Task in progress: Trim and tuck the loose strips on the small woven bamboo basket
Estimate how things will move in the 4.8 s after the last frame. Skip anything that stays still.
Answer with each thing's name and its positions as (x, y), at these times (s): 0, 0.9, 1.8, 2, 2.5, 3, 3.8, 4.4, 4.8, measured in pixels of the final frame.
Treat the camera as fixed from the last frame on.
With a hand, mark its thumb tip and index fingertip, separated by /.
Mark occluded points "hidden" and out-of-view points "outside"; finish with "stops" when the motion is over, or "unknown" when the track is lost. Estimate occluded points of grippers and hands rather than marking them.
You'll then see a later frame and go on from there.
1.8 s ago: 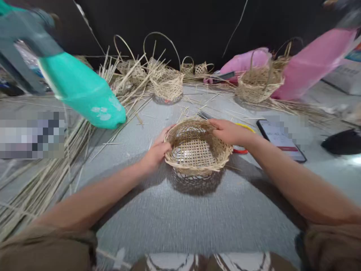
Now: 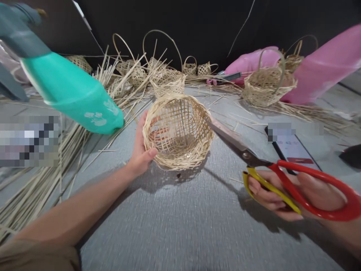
small woven bamboo basket without handle: (178, 132) (178, 135) (178, 135) (182, 136) (181, 133) (182, 132) (184, 131) stops
scissors with red and yellow handles: (265, 167) (255, 165) (254, 165) (251, 160) (248, 156) (246, 153) (241, 161) (234, 162) (240, 156)
left hand: (156, 148)/(152, 113) (164, 170)/(144, 119) (163, 171)/(148, 119) (165, 170)/(154, 118) (166, 167)/(150, 116) unknown
right hand: (301, 169)/(260, 193) (277, 165)/(251, 190) (268, 159)/(252, 189) (254, 153)/(249, 185) unknown

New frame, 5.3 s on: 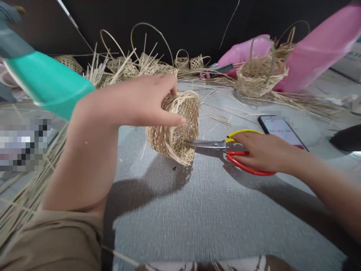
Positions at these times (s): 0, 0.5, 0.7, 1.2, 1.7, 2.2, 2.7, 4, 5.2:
small woven bamboo basket without handle: (175, 129) (179, 130) (179, 127) (185, 118) (186, 118) (187, 119) (187, 119) (189, 116) (186, 121)
scissors with red and yellow handles: (228, 147) (227, 156) (220, 156) (231, 148) (219, 149) (221, 147) (219, 143) (234, 141) (232, 149)
left hand: (180, 126)/(174, 100) (176, 114)/(183, 98) (179, 109)/(185, 96) (179, 104)/(183, 92) (184, 103)/(184, 91) (184, 104)/(186, 91) (186, 103)/(186, 92) (194, 109)/(196, 91) (192, 111)/(203, 95)
right hand: (227, 154)/(232, 148) (229, 163)/(235, 162) (222, 164)/(228, 160) (227, 155)/(238, 157) (217, 156)/(228, 153) (222, 155)/(230, 150) (216, 152)/(225, 144) (229, 151)/(238, 145) (225, 157)/(237, 154)

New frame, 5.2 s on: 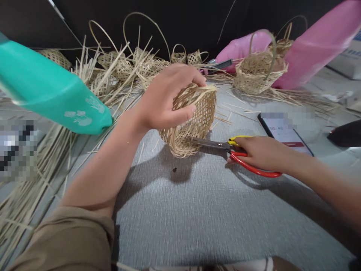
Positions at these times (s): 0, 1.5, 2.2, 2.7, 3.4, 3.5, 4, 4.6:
scissors with red and yellow handles: (232, 148) hidden (234, 148) (226, 144) (238, 133) (237, 132) (230, 129) (226, 130)

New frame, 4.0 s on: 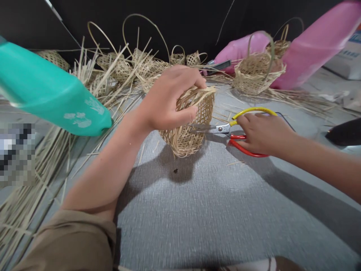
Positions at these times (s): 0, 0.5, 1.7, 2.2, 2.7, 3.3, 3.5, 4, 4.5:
scissors with red and yellow handles: (230, 129) (225, 130) (226, 132) (237, 136) (240, 142) (234, 142) (234, 142) (230, 145) (226, 144)
left hand: (196, 111)/(207, 97) (196, 109)/(207, 96) (196, 110)/(208, 97) (195, 110)/(207, 97) (195, 110)/(208, 96) (193, 108)/(205, 93) (192, 112)/(204, 94) (191, 106)/(204, 94) (189, 106)/(203, 94)
right hand: (228, 139)/(239, 129) (229, 136)/(238, 132) (228, 136)/(238, 132) (237, 143)/(244, 136) (240, 152)/(246, 145) (231, 149)/(239, 145) (231, 150)/(241, 147) (231, 151)/(241, 149) (222, 151)/(235, 147)

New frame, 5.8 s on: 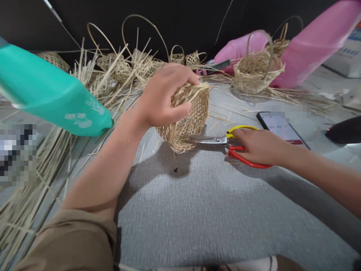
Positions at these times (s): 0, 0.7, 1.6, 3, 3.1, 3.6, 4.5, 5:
small woven bamboo basket without handle: (183, 117) (183, 118) (190, 121) (186, 125) (186, 125) (190, 125) (203, 130) (202, 130)
scissors with red and yellow handles: (227, 142) (222, 144) (230, 150) (216, 154) (216, 153) (225, 153) (246, 160) (241, 163)
left hand: (188, 103)/(202, 91) (188, 105)/(198, 90) (201, 104)/(185, 111) (201, 106)/(205, 101) (199, 106)/(206, 101) (198, 106)/(207, 101) (204, 120)/(211, 119) (204, 121)/(211, 117)
right hand: (226, 151)/(234, 143) (223, 149)/(232, 149) (229, 158)/(238, 154) (213, 162)/(226, 156) (214, 161)/(226, 158) (225, 160)/(236, 156) (248, 168)/(256, 163) (244, 171)/(253, 170)

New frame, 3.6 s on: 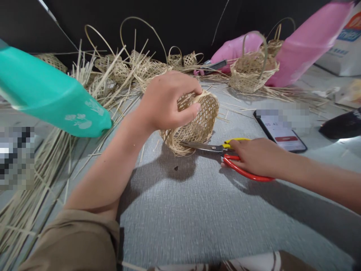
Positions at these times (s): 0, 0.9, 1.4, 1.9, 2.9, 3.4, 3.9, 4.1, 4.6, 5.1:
small woven bamboo basket without handle: (190, 123) (202, 128) (202, 128) (200, 126) (200, 126) (197, 120) (185, 129) (182, 133) (177, 137) (181, 128)
scissors with red and yellow handles: (223, 151) (244, 156) (239, 160) (236, 159) (233, 156) (246, 147) (261, 133) (256, 137) (249, 132) (250, 128)
left hand: (197, 104)/(205, 100) (203, 118)/(209, 117) (204, 119)/(210, 115) (202, 114)/(211, 112) (202, 117)/(211, 112) (200, 110)/(212, 89) (175, 104)/(185, 98) (174, 112)/(187, 106) (180, 111)/(188, 106) (174, 104)/(183, 96)
right hand: (224, 157)/(234, 153) (247, 165)/(254, 159) (242, 167)/(251, 167) (239, 167)/(245, 163) (232, 162)/(241, 159) (251, 153)/(253, 150) (248, 145)/(265, 139) (244, 147)/(258, 140) (237, 140)/(249, 134) (240, 136)/(250, 133)

